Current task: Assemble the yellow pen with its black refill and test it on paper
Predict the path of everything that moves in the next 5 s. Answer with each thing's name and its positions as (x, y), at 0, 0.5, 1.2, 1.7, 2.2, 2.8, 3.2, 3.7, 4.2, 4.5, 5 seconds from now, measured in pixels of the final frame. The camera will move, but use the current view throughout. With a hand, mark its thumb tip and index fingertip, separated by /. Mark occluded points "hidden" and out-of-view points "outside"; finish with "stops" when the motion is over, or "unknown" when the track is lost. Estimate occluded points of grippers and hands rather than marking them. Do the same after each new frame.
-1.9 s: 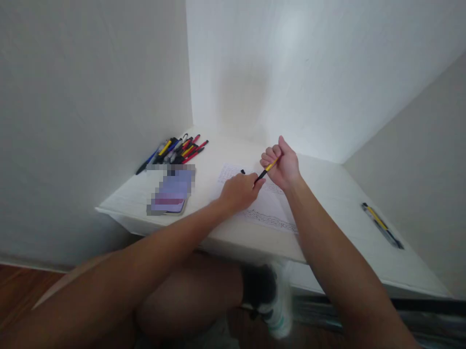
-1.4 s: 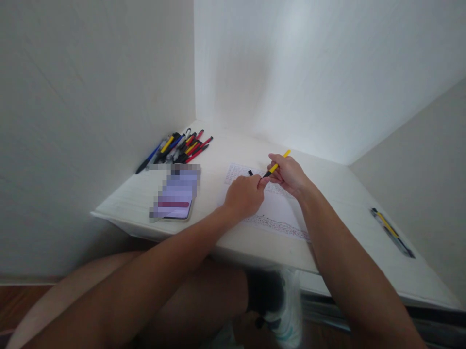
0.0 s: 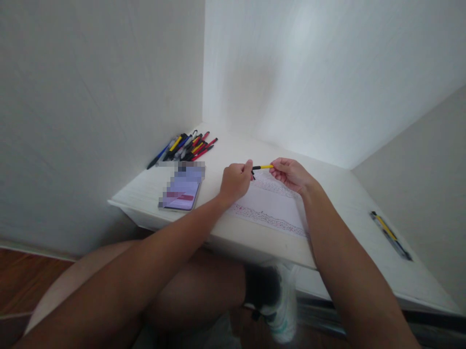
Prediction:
yellow pen barrel: (269, 167) (265, 167) (264, 168) (266, 167) (270, 174) (278, 168) (280, 179) hidden hidden hidden hidden
black pen grip section: (256, 168) (251, 165) (252, 168) (250, 166) (238, 164) (237, 165) (236, 165) (237, 164) (237, 164) (238, 169) (235, 171)
thin pen refill: hidden hidden hidden (258, 166) (251, 167) (250, 170) (249, 171) (250, 167) (261, 160) (263, 162) (267, 161)
left hand: (251, 160)/(252, 180) (248, 164)/(247, 167) (248, 163)/(248, 179) (246, 162)/(246, 172) (237, 163)/(237, 163) (236, 162)/(235, 162) (236, 165)/(234, 161) (239, 163)/(234, 159) (240, 164)/(239, 162) (237, 172)/(242, 171) (247, 176)/(248, 174)
right hand: (270, 164)/(273, 166) (266, 163)/(264, 174) (267, 170)/(268, 166) (268, 170)/(270, 168) (272, 172)/(272, 169) (281, 161)/(282, 161) (276, 173)/(276, 174) (256, 171)/(255, 171) (266, 156)/(266, 159) (264, 154)/(268, 159) (267, 152)/(269, 160)

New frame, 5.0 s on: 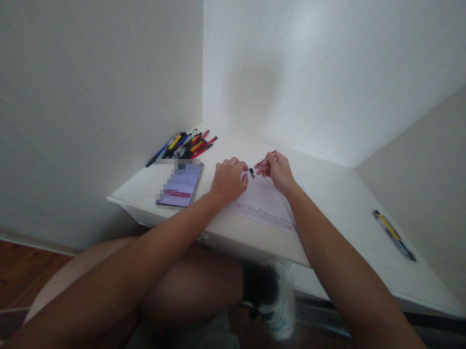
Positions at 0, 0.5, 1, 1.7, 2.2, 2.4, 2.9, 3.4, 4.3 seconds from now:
thin pen refill: (265, 159) (268, 160) (264, 158) (271, 202) (270, 205) (270, 206) (270, 207) (279, 189) (261, 177)
left hand: (245, 174)/(246, 172) (280, 274)/(289, 240) (278, 267)/(292, 240) (277, 267)/(288, 244) (278, 265)/(287, 244) (278, 265)/(288, 244) (277, 266)/(289, 244) (279, 263)/(289, 242) (258, 210)/(244, 194)
right hand: (266, 149)/(267, 158) (267, 153)/(270, 158) (259, 156)/(263, 160) (259, 207)/(261, 208) (257, 212)/(261, 212) (256, 212)/(260, 211) (256, 211)/(260, 212) (264, 190)/(265, 192) (249, 179)/(253, 180)

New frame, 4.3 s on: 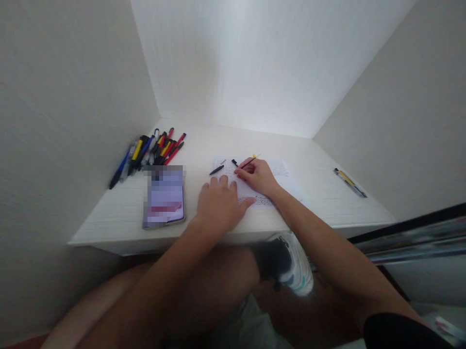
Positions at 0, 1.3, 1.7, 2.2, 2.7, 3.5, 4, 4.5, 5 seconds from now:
thin pen refill: (245, 165) (246, 168) (246, 169) (247, 167) (247, 168) (247, 168) (253, 164) (235, 155) (232, 158)
left hand: (253, 197)/(235, 187) (253, 199)/(234, 186) (253, 200)/(234, 186) (253, 199)/(234, 185) (253, 199)/(234, 188) (253, 200)/(234, 186) (252, 199)/(234, 188) (253, 199)/(235, 188) (218, 171)/(216, 169)
right hand: (235, 171)/(238, 170) (234, 173)/(237, 174) (235, 174)/(238, 175) (236, 173)/(239, 175) (236, 172)/(239, 174) (237, 172)/(239, 175) (241, 166)/(242, 167) (228, 159)/(224, 159) (231, 160)/(224, 161)

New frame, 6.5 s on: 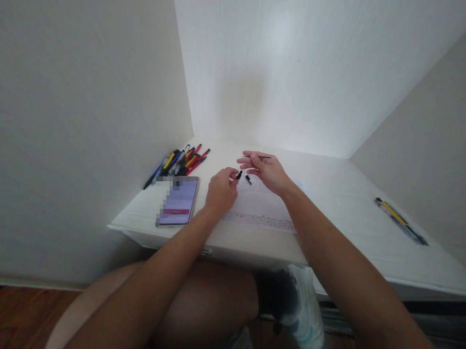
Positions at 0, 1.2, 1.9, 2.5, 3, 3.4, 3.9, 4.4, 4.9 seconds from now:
yellow pen barrel: (270, 177) (270, 177) (270, 177) (270, 177) (270, 177) (268, 175) (261, 161) stops
black pen grip section: (239, 175) (245, 177) (247, 181) (246, 183) (245, 182) (242, 176) (245, 178) (245, 181) (245, 182)
thin pen refill: (258, 157) (249, 164) (248, 170) (246, 174) (247, 170) (243, 164) (251, 167) stops
left hand: (234, 180)/(238, 175) (241, 182)/(245, 176) (247, 192)/(248, 181) (249, 193)/(248, 182) (247, 192)/(250, 183) (243, 184)/(245, 176) (242, 183)/(246, 174) (243, 187)/(247, 179) (244, 188)/(247, 180)
right hand: (250, 153)/(242, 155) (252, 150)/(249, 153) (248, 160)/(247, 157) (244, 165)/(243, 164) (274, 172)/(280, 171) (273, 179)/(271, 178) (261, 165)/(258, 163) (265, 164)/(258, 161) (265, 163)/(256, 161)

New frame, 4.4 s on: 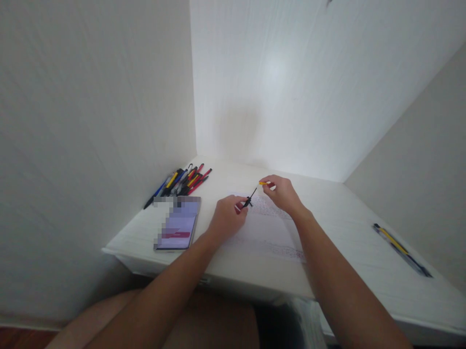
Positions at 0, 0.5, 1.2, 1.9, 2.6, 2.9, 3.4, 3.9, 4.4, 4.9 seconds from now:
yellow pen barrel: (264, 183) (263, 184) (261, 187) (261, 189) (252, 196) (253, 193) (253, 192) (260, 180) (263, 181) (255, 183)
black pen grip section: (246, 203) (246, 204) (246, 205) (247, 205) (240, 204) (236, 203) stops
thin pen refill: (253, 192) (253, 193) (253, 196) (254, 197) (244, 199) (243, 196) (244, 197) (243, 193) stops
left hand: (244, 209)/(249, 201) (245, 210)/(249, 203) (245, 210)/(248, 203) (245, 211)/(248, 203) (244, 201)/(248, 201) (239, 200)/(241, 202) (239, 200)/(241, 204) (238, 197)/(240, 201) stops
right hand: (266, 187)/(259, 184) (266, 186)/(257, 184) (264, 187)/(254, 186) (265, 188)/(253, 189) (251, 194)/(244, 197) (252, 191)/(247, 191) (254, 192)/(247, 193) (256, 183)/(255, 183) (266, 172)/(266, 176) (260, 175)/(260, 178)

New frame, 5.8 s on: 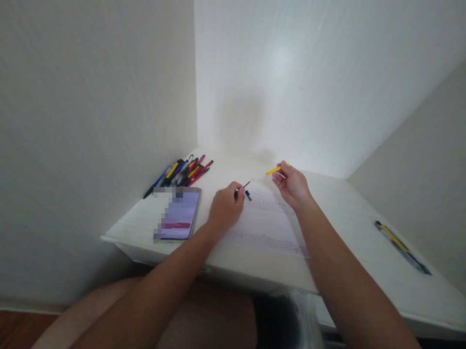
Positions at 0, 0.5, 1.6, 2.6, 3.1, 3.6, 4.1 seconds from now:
yellow pen barrel: (275, 170) (262, 175) (261, 175) (269, 190) (270, 190) (264, 190) (259, 190)
thin pen refill: (245, 185) (247, 184) (246, 184) (237, 196) (237, 197) hidden hidden
left hand: (241, 189)/(242, 191) (242, 188)/(244, 191) (241, 188)/(242, 191) (232, 195)/(231, 200) (233, 198)/(234, 195) (249, 195)/(247, 195) (244, 194)/(247, 198)
right hand: (280, 161)/(279, 166) (267, 165)/(269, 171) (268, 165)/(268, 170) (266, 196)/(264, 199) (269, 197)/(265, 199) (269, 195)/(262, 199) (264, 197)/(256, 196)

